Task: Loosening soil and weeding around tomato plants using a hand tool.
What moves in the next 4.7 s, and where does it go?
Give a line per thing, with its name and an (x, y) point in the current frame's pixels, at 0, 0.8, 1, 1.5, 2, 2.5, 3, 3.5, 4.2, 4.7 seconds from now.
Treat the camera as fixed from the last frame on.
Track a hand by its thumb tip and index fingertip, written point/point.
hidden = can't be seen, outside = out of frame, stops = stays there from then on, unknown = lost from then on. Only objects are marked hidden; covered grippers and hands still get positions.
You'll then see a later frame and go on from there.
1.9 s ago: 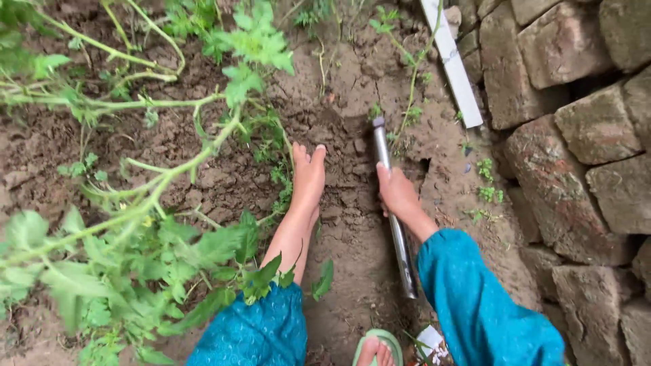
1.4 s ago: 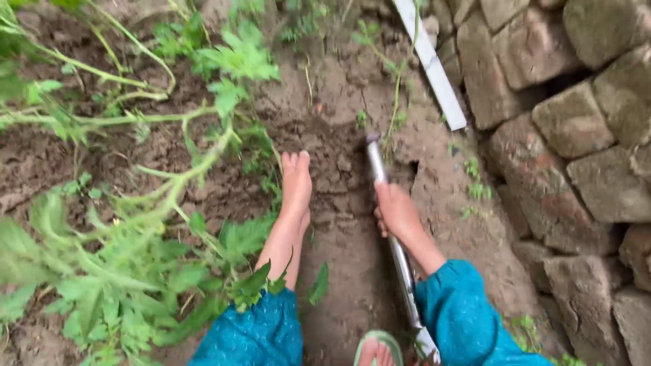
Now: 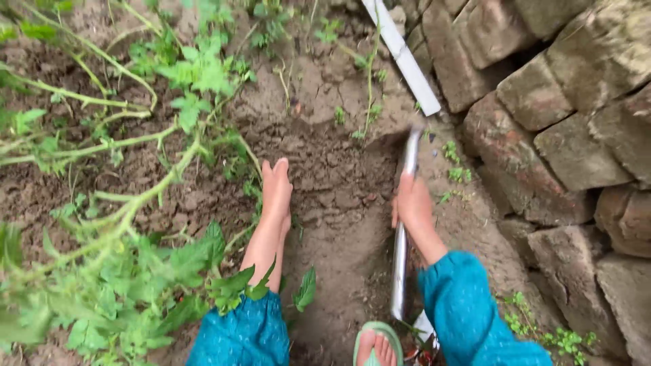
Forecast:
small hoe with metal handle: (405, 219) (418, 233) (425, 212) (421, 185) (417, 185) (416, 180) (419, 165) (406, 171) (410, 202) (405, 204)
left hand: (286, 160)/(262, 160) (295, 164)/(271, 161) (294, 161)/(269, 162) (326, 134)/(305, 126) (357, 132)/(354, 129) (365, 109)/(352, 96) (384, 107)/(383, 108) (357, 110)/(357, 108) (327, 107)/(351, 98) (365, 113)/(369, 106)
right hand: (406, 173)/(400, 192) (420, 185)/(413, 201) (420, 175)/(415, 194) (425, 147)/(416, 166) (411, 132)/(406, 154) (402, 125)/(399, 149) (411, 113)/(408, 137) (398, 126)/(397, 144) (388, 157)/(397, 176) (391, 172)/(404, 185)

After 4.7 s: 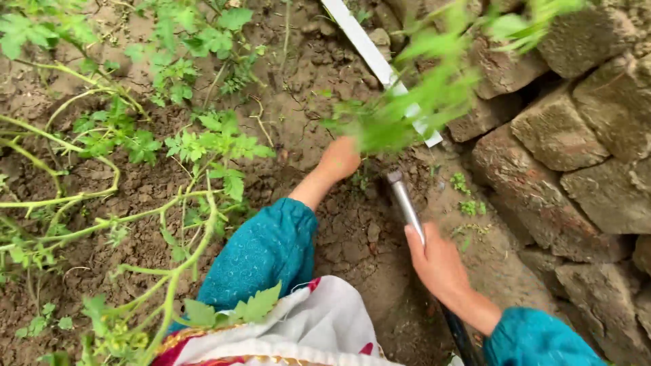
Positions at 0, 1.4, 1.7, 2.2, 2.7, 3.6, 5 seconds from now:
small hoe with metal handle: (430, 266) (343, 224) (356, 220) (324, 200) (321, 199) (308, 203) (333, 187)
left hand: (362, 151)/(364, 142) (267, 128)/(258, 116) (287, 123)/(283, 116) (254, 128)/(253, 127) (250, 146)/(250, 144) (236, 156)/(237, 153) (233, 133)/(242, 122)
right hand: (409, 231)/(423, 240) (321, 164)/(323, 185) (345, 161)/(345, 184) (309, 158)/(316, 180) (302, 162)/(316, 177) (278, 150)/(281, 173) (309, 142)/(320, 169)

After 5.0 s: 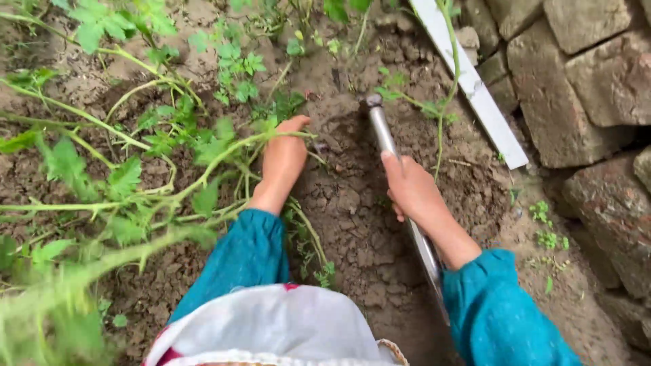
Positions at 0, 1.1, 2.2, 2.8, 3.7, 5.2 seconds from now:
small hoe with metal handle: (409, 206) (379, 197) (359, 181) (388, 163) (415, 178) (414, 282)
left hand: (294, 131)/(304, 119) (267, 193)/(266, 192) (285, 199)/(282, 197) (309, 152)/(306, 149) (333, 145)/(323, 122) (342, 162)/(354, 151)
right hand: (387, 154)/(393, 182) (341, 153)/(350, 176) (332, 115)/(332, 149) (350, 105)/(354, 136) (399, 127)/(410, 150) (390, 252)/(396, 273)

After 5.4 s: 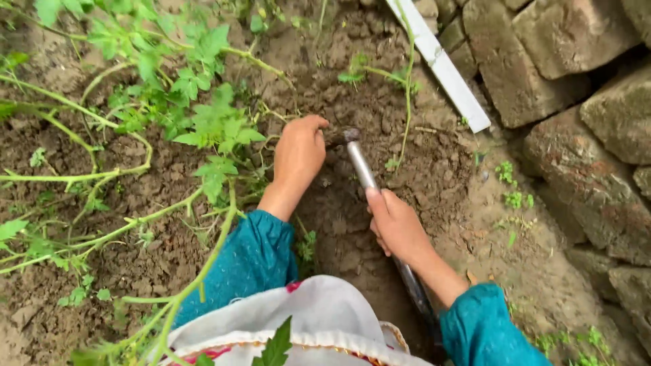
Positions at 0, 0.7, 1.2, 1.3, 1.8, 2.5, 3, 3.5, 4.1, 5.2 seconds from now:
small hoe with metal handle: (390, 230) (391, 239) (440, 245) (464, 253) (500, 282) (476, 289) (443, 255) (428, 246) (434, 242) (423, 229)
left hand: (316, 132)/(323, 123) (307, 135)/(311, 128) (330, 156)/(334, 147) (333, 161)/(339, 149) (375, 194)/(385, 185) (376, 175)/(376, 161) (365, 159)/(363, 147) (347, 127)/(343, 120) (356, 110)/(348, 98) (334, 116)/(332, 103)
right hand: (370, 194)/(372, 217) (370, 218)/(381, 235) (417, 223)/(426, 241) (439, 220)/(446, 237) (464, 251)/(476, 272) (447, 271)/(455, 280) (415, 230)/(430, 248) (401, 218)/(414, 236) (410, 214)/(418, 229) (386, 181)/(391, 201)

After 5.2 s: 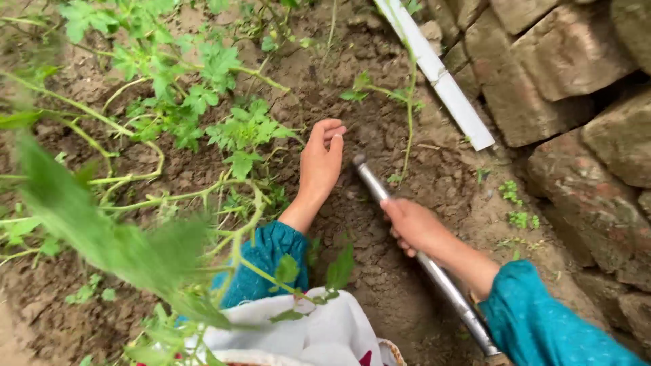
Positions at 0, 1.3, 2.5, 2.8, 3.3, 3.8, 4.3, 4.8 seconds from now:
small hoe with metal handle: (420, 252) (424, 271) hidden hidden hidden hidden hidden hidden
right hand: (384, 202)/(389, 222) (398, 250)/(411, 260) unknown

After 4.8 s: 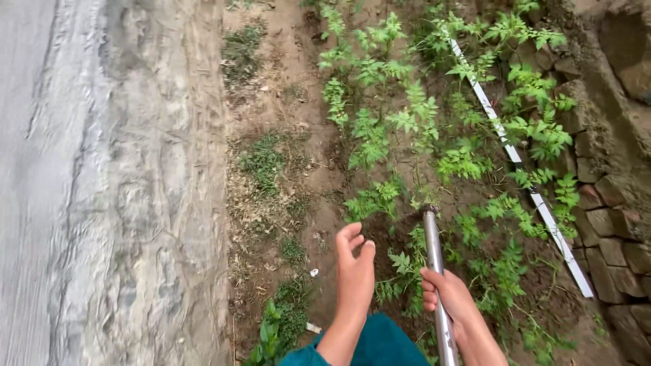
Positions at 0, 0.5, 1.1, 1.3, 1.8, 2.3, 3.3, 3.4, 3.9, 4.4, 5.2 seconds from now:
small hoe with metal handle: (438, 290) (417, 210) (385, 219) (379, 231) (397, 219) (402, 210) (366, 255) (366, 253) (371, 247) (376, 244) (378, 239)
left hand: (370, 242)/(358, 228) (370, 140)/(362, 124) (373, 179)/(379, 164) (359, 206)/(367, 192) (404, 183)/(411, 174) (412, 182)/(418, 178) (362, 235)/(367, 233) (367, 228)/(370, 225) (366, 212)/(369, 208) (376, 207)/(379, 207) (379, 212)/(393, 210)
right hand: (423, 270)/(429, 276) (407, 185)/(407, 195) (389, 205)/(383, 214) (383, 218)/(378, 226) (394, 209)/(395, 212) (400, 203)/(408, 203) (369, 244)/(373, 248) (369, 239)/(375, 244) (373, 235)/(378, 241) (379, 233)/(380, 240) (387, 224)/(385, 230)

